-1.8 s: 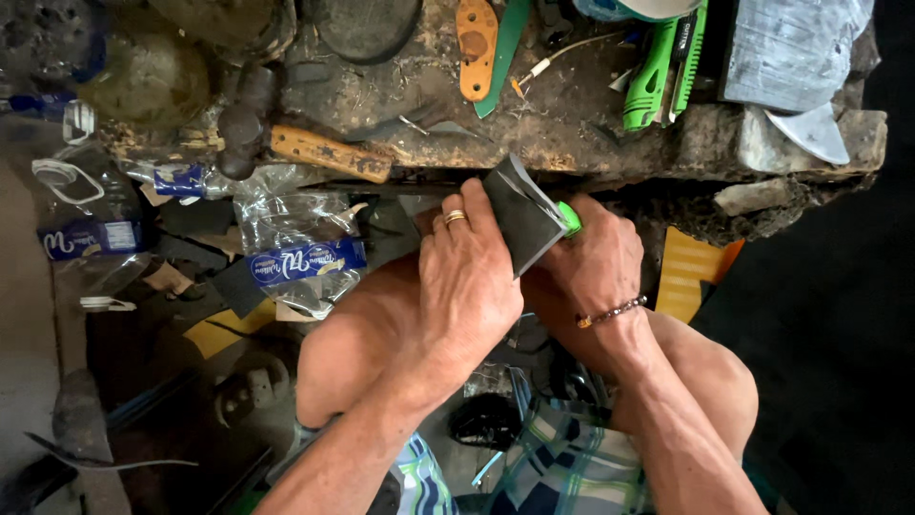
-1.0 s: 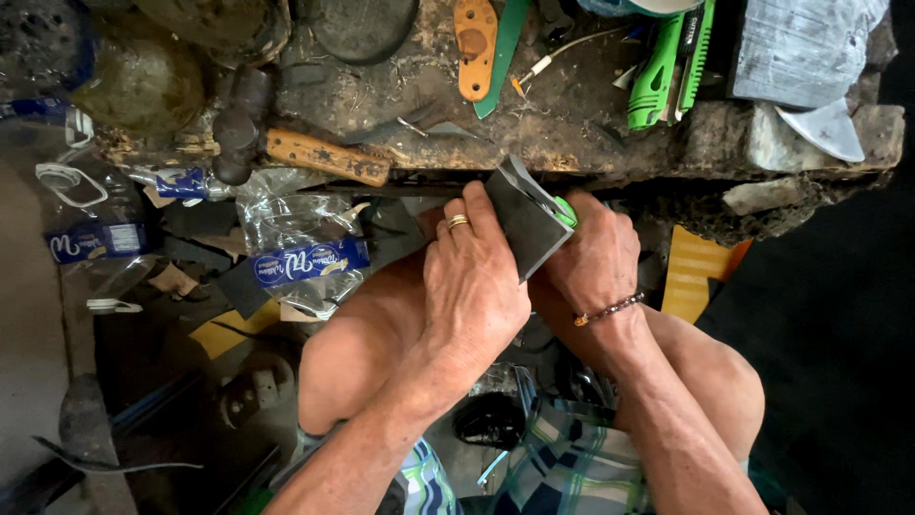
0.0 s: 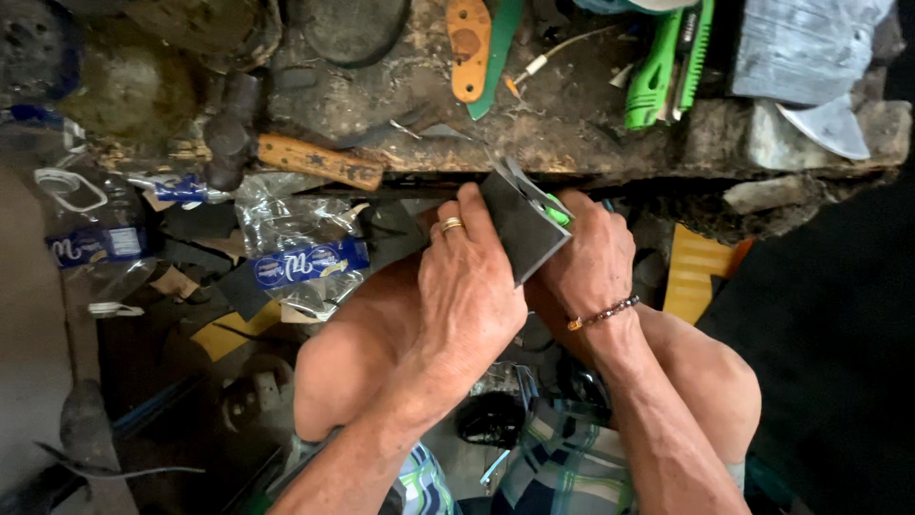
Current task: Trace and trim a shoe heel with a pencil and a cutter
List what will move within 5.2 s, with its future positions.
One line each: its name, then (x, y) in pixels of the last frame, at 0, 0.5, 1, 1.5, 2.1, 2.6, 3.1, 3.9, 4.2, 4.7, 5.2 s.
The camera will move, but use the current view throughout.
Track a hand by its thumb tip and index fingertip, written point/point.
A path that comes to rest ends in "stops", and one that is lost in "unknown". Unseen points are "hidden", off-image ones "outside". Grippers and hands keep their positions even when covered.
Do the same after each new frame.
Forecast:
dark rubber heel piece with textured underside: (516, 223) (528, 226) (526, 225) (525, 225) (526, 225) (505, 257) (514, 282) (511, 305) (517, 303) (517, 241) (504, 67)
green utility cutter: (558, 213) (570, 226) (578, 248) (574, 232) (561, 210) (553, 200) (604, 245) (572, 235) (589, 207) (626, 188) (587, 132)
left hand: (504, 274)/(464, 185) (509, 277)/(475, 183) (503, 272)/(476, 182) (498, 272)/(473, 185) (501, 276)/(476, 185) (468, 304)/(463, 209) (484, 304)/(463, 209) (490, 340)/(471, 223) (520, 370)/(474, 228) (501, 330)/(443, 189) (356, 389)/(360, 316)
right hand: (546, 224)/(549, 231) (549, 246)/(567, 238) (559, 265)/(570, 261) (558, 243)/(569, 242) (552, 229)/(554, 225) (542, 213)/(547, 225) (551, 248)/(561, 273) (521, 238)/(518, 231) (533, 228)/(534, 218) (565, 187)/(570, 181) (536, 117)/(555, 106)

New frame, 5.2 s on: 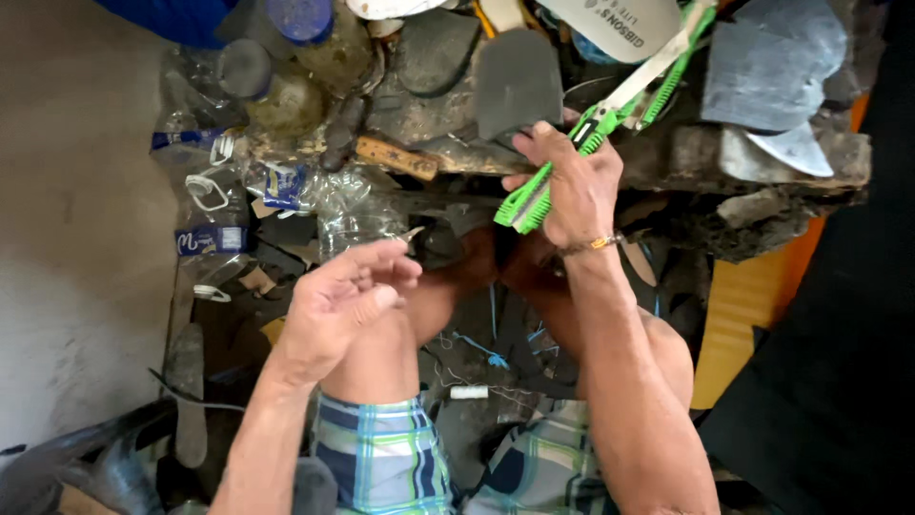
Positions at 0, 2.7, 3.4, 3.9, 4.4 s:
smooth gray rubber heel piece: hidden hidden hidden (313, 275) (210, 320)
green utility cutter: (583, 139) hidden hidden (442, 283) (422, 290)
left hand: (392, 294)/(402, 244) (435, 308)/(419, 296) (430, 294)/(426, 284) (284, 299)/(288, 291) (162, 352)/(179, 352)

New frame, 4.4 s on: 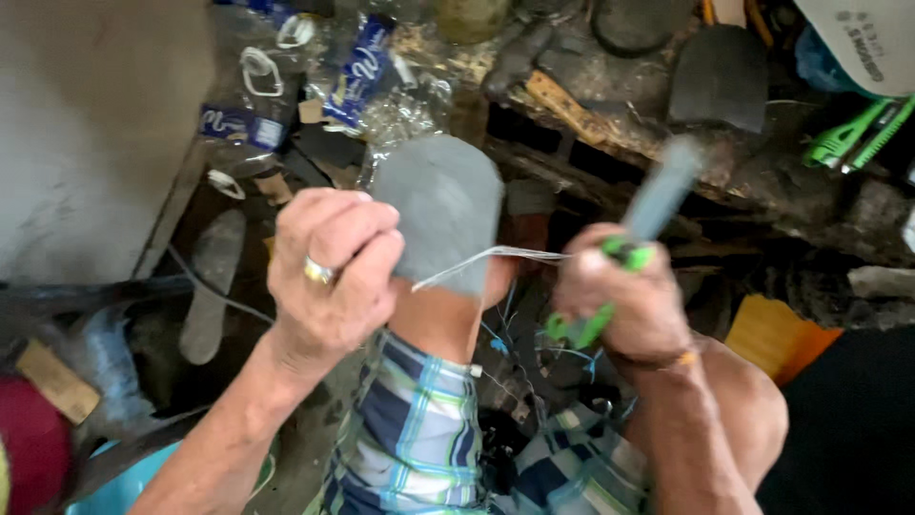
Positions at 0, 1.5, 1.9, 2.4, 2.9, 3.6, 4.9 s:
smooth gray rubber heel piece: (437, 212) (546, 227) (603, 196) (644, 198) (648, 190) (653, 193) (646, 199)
green utility cutter: (622, 257) (684, 250) (805, 284) (712, 293) (685, 297) (669, 299) (672, 271)
left hand: (370, 230)/(394, 236) (577, 247)/(558, 244) (622, 211)/(608, 213) (665, 209)/(650, 218) (674, 187)/(658, 210) (679, 184)/(663, 203) (674, 194)/(654, 206)
right hand: (582, 258)/(586, 257) (646, 221)/(638, 220) (764, 247)/(836, 235) (668, 277)/(679, 286) (649, 277)/(654, 278) (638, 284)/(640, 289) (651, 269)/(643, 270)

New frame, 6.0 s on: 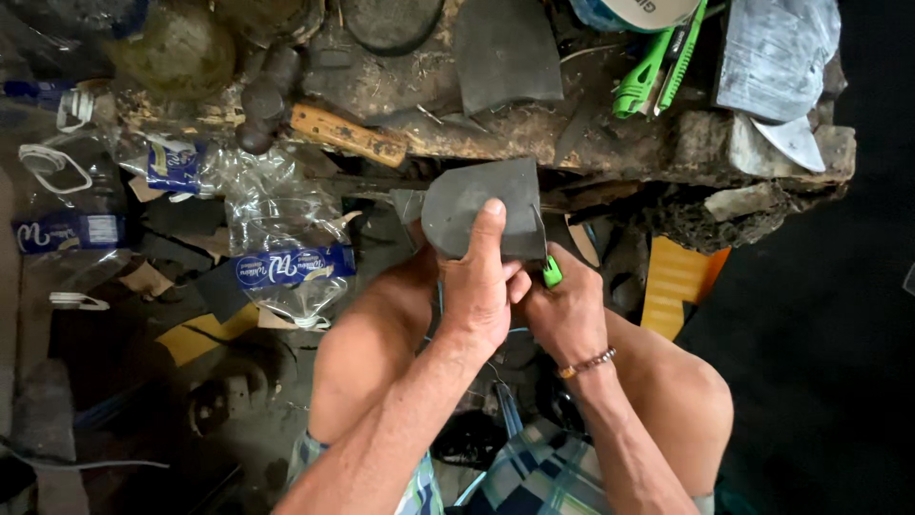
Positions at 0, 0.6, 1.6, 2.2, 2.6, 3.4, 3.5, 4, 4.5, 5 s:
green utility cutter: (550, 272) (554, 264) (553, 255) (549, 245) (550, 235) (548, 230) (548, 229) (547, 229) (546, 223) (542, 230)
left hand: (504, 202)/(493, 215) (503, 211)/(498, 218) (506, 218)/(506, 226) (508, 213)/(507, 222) (510, 205)/(512, 226) (509, 211)/(519, 234) (509, 212)/(516, 235) (505, 215)/(514, 236) (507, 213)/(515, 236) (498, 210)/(505, 233)
right hand: (526, 276)/(525, 275) (526, 268)/(534, 244) (532, 264)/(538, 223) (529, 255)/(534, 221) (526, 243)/(536, 213) (532, 230)/(536, 214) (531, 230)/(536, 213) (529, 232)/(533, 217) (531, 223)/(535, 217) (522, 235)/(530, 223)

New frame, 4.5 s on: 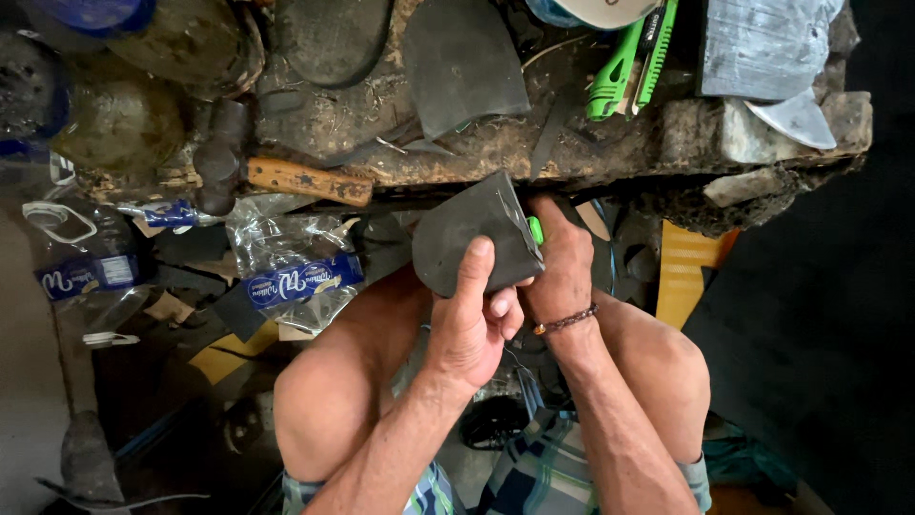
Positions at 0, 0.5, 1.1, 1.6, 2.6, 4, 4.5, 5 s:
dark rubber heel piece with textured underside: (465, 66) (465, 66) (465, 66) (465, 66) (465, 66) (465, 66) (465, 66) outside
smooth gray rubber heel piece: (475, 236) (469, 237) (465, 236) (471, 238) (478, 257) (359, 462) (296, 495) outside
green utility cutter: (535, 230) (532, 236) (537, 253) (538, 241) (529, 208) (252, 59) stops
left hand: (486, 238)/(498, 259) (477, 235)/(488, 255) (474, 231)/(480, 251) (479, 234)/(484, 246) (484, 254)/(494, 271) (260, 421)/(367, 365) (174, 493)/(268, 400) outside
right hand: (518, 234)/(522, 227) (511, 245)/(518, 232) (515, 273)/(527, 250) (522, 258)/(528, 239) (514, 217)/(514, 213) (321, 16)/outside (400, 87)/(447, 16) outside/(578, 509)

